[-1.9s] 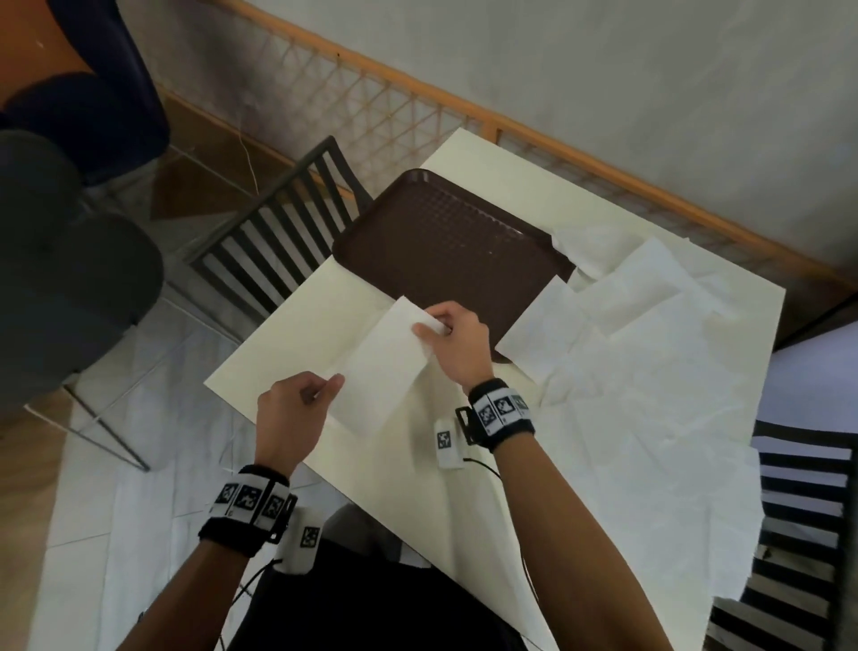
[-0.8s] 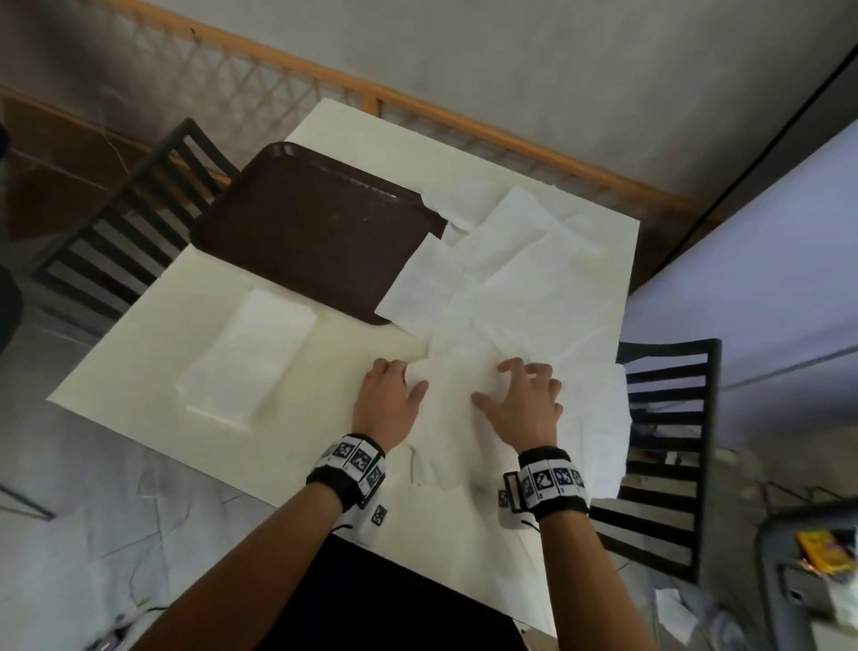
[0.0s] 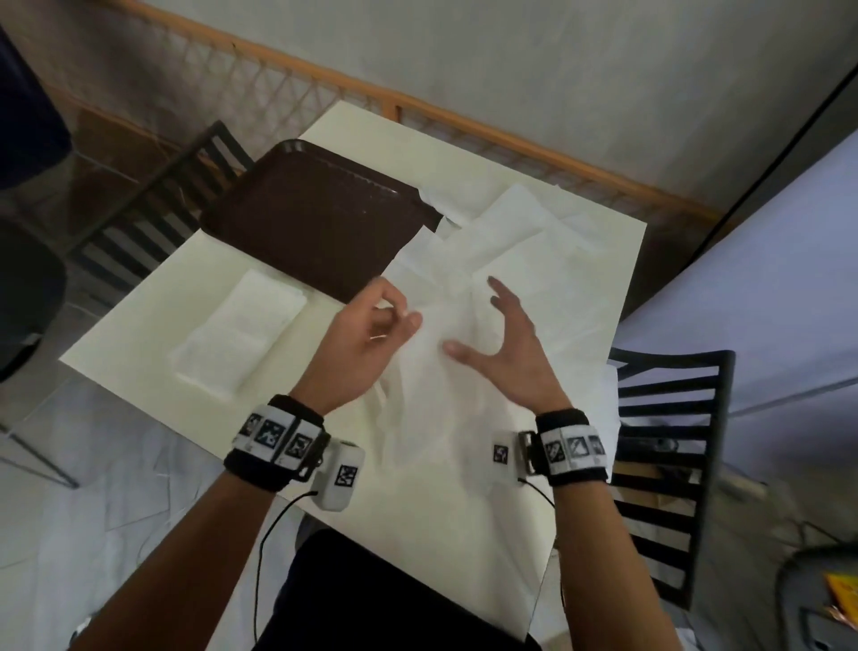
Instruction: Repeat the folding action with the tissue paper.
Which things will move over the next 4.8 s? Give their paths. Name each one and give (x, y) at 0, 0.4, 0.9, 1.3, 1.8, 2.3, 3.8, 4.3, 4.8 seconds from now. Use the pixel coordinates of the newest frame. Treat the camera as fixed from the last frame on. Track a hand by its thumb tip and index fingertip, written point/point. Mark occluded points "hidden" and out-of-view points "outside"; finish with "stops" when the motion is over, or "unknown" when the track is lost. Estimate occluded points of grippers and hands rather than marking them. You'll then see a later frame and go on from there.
white tissue paper: (429, 369) (407, 327) (358, 355) (251, 303) (216, 318) (216, 299) hidden hidden hidden
white tissue paper: (418, 264) (418, 264) (418, 264) (418, 264) (418, 264) (414, 265) (246, 310) (236, 326) (236, 326)
left hand: (418, 317)/(400, 323) (371, 312)/(370, 305) (362, 348)/(362, 335) (279, 323)/(281, 296) (217, 322)/(200, 312) (269, 339)/(258, 309) (207, 299)/(201, 296) (238, 325)/(226, 311) (401, 422)/(385, 423)
right hand: (448, 342)/(490, 286) (456, 329)/(458, 330) (387, 373)/(374, 353) (296, 331)/(306, 334) (249, 333)/(242, 350) (396, 313)/(413, 292) (263, 309)/(264, 293) (295, 322)/(288, 318) (424, 397)/(413, 386)

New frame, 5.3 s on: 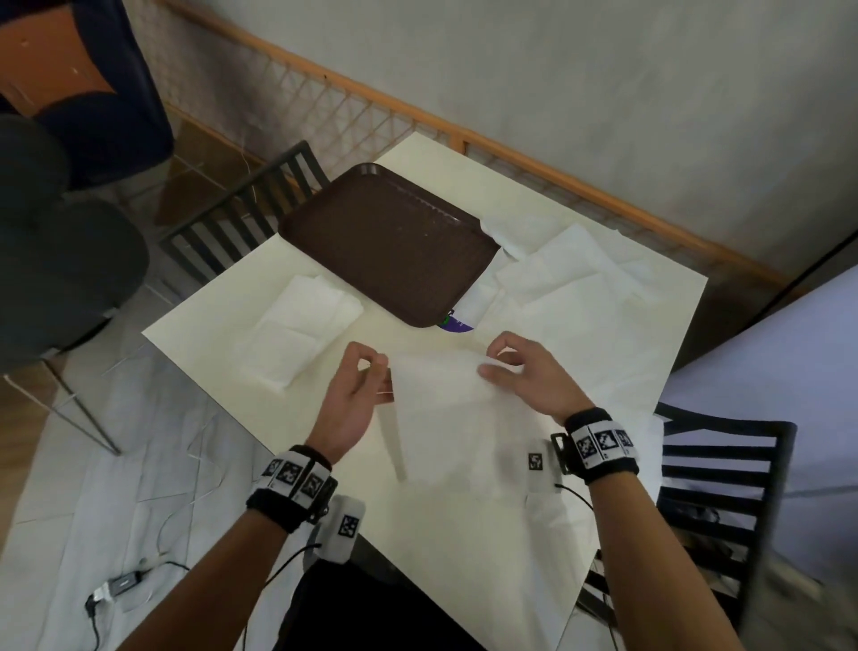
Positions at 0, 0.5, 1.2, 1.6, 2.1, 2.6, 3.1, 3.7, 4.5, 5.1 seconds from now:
white tissue paper: (459, 419) (420, 375) (360, 338) (285, 313) (288, 318) (288, 325) (288, 325) (288, 325) (288, 325) hidden
white tissue paper: hidden hidden hidden hidden hidden (461, 415) (473, 394) (406, 356) (339, 355) (285, 330)
left hand: (386, 358)/(381, 370) (390, 374)/(362, 322) (333, 373)/(325, 362) (242, 317)/(230, 325) (262, 355)/(252, 345) (441, 428)/(423, 409) (446, 403)/(435, 403) (373, 357)/(331, 311) (310, 361)/(297, 362) (249, 363)/(254, 352)
right hand: (477, 371)/(490, 368) (477, 365)/(500, 335) (406, 371)/(409, 346) (328, 298)/(340, 269) (328, 293)/(336, 280) (480, 428)/(483, 371) (460, 399)/(484, 329) (459, 337)/(483, 314) (394, 333)/(402, 331) (322, 296)/(318, 290)

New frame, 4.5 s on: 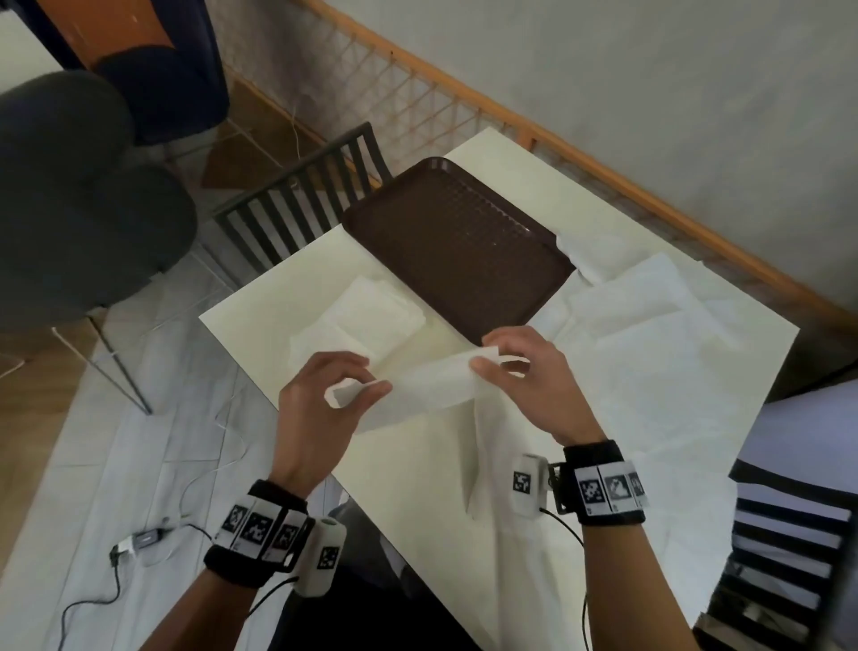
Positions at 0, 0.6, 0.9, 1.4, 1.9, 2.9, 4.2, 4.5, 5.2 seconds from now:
white tissue paper: (418, 387) (346, 336) (356, 332) (356, 332) (356, 332) (356, 332) hidden hidden hidden
white tissue paper: hidden hidden (510, 456) (545, 474) (525, 400) (434, 381) (353, 337) stops
white tissue paper: hidden hidden hidden hidden hidden hidden (516, 440) (498, 391) (459, 419)
left hand: (386, 388)/(373, 388) (307, 365)/(311, 354) (378, 392)/(374, 378) (547, 467)/(516, 420) (489, 384)/(477, 352) (382, 388)/(378, 385) (506, 421)/(490, 415) (443, 364)/(450, 391) (425, 421)/(408, 404)
right hand: (474, 364)/(481, 362) (385, 302)/(382, 295) (456, 361)/(457, 353) (525, 418)/(533, 416) (579, 387)/(604, 343) (478, 365)/(482, 350) (522, 388)/(527, 391) (540, 396)/(540, 388) (488, 418)/(496, 433)

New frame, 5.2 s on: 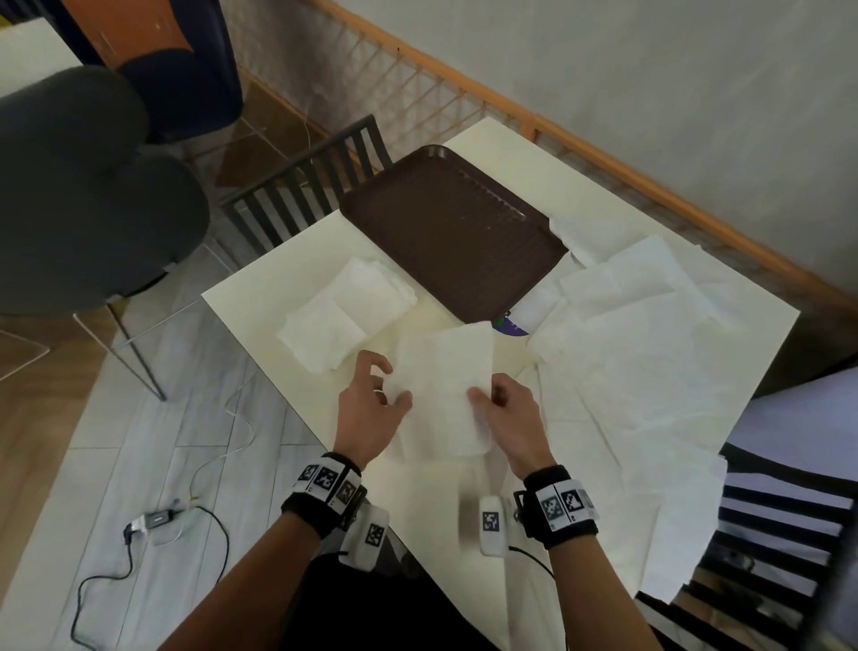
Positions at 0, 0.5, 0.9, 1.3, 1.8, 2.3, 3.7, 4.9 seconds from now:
white tissue paper: (444, 391) (449, 405) (431, 389) (410, 384) (415, 394) (414, 388) hidden (472, 466)
white tissue paper: hidden hidden hidden hidden hidden hidden (527, 443) (547, 416)
left hand: (409, 391)/(392, 373) (424, 384)/(425, 354) (435, 387)/(435, 344) (418, 384)/(383, 341) (399, 371)/(397, 369) (394, 370)/(407, 337) (502, 446)/(487, 440) (499, 374)/(483, 393)
right hand: (473, 391)/(481, 406) (484, 380)/(480, 379) (479, 360)/(445, 364) (439, 365)/(441, 385) (437, 370)/(453, 372) (428, 323)/(433, 302) (526, 408)/(531, 391) (601, 381)/(605, 384)

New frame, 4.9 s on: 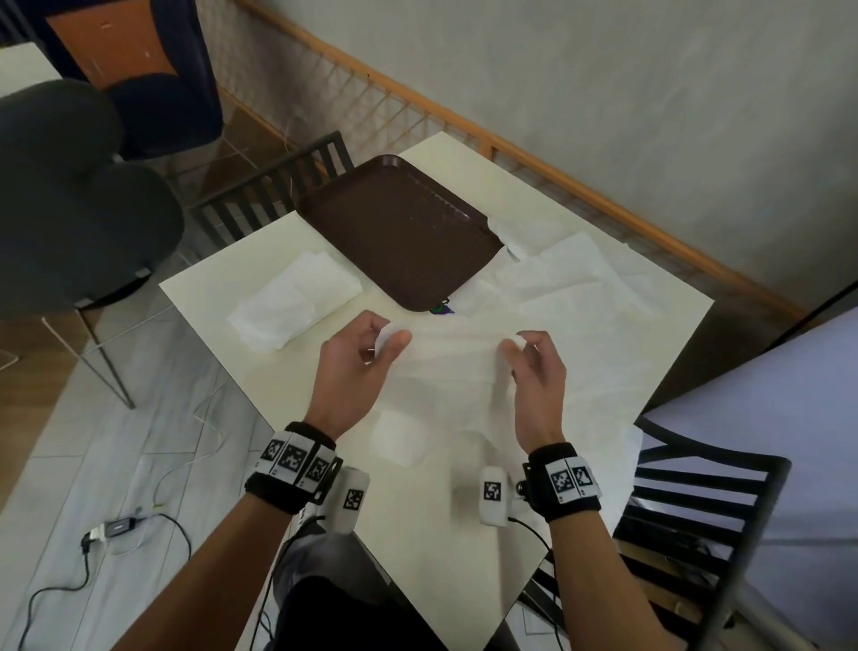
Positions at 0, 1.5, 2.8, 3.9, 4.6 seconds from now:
white tissue paper: (401, 438) (401, 438) hidden (404, 372) (326, 315)
white tissue paper: (449, 369) (429, 340) (285, 280) (293, 278) (293, 278)
left hand: (405, 331)/(389, 347) (393, 337)/(392, 324) (254, 315)/(249, 309) (415, 333)/(412, 338) (257, 285)/(245, 282)
right hand: (507, 344)/(511, 348) (464, 358)/(477, 344) (337, 266)/(335, 264) (428, 342)/(440, 373) (378, 306)/(389, 313)

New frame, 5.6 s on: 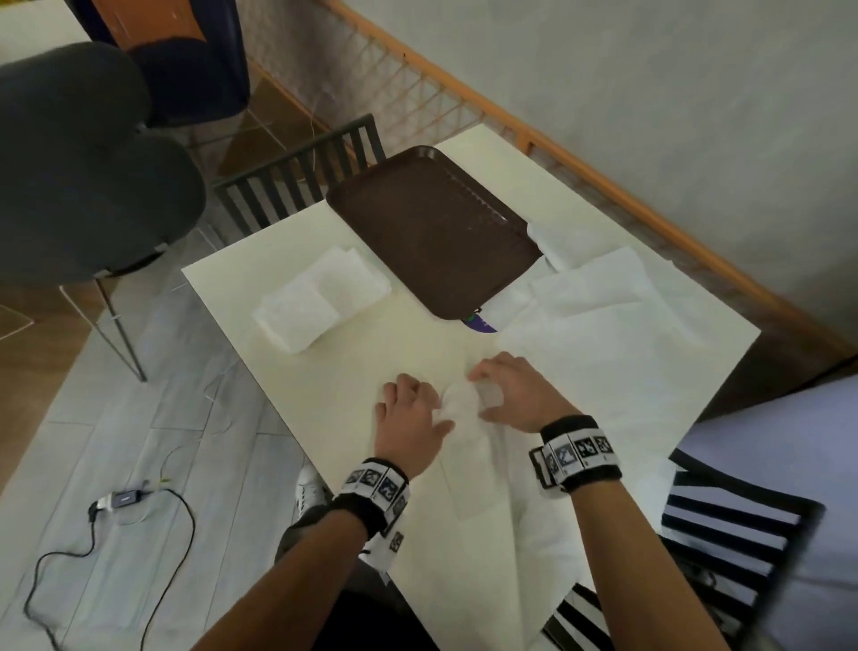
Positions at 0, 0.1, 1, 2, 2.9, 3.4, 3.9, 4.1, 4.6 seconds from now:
white tissue paper: (472, 440) (481, 443) (416, 387) (452, 397) (372, 341) (299, 307) (297, 255) (310, 282) (319, 294)
left hand: (453, 423)/(436, 401) (459, 424)/(451, 416) (385, 352)/(392, 347) (422, 356)/(430, 357) (393, 297)/(383, 296) (254, 272)/(227, 264) (234, 244)/(243, 233) (272, 298)/(273, 283) (367, 364)/(372, 351)
right hand: (483, 414)/(474, 380) (484, 427)/(480, 385) (453, 372)/(453, 366) (471, 327)/(460, 349) (390, 349)/(424, 374) (351, 246)/(369, 236) (336, 254)/(339, 247) (342, 265)/(356, 261) (461, 350)/(461, 342)

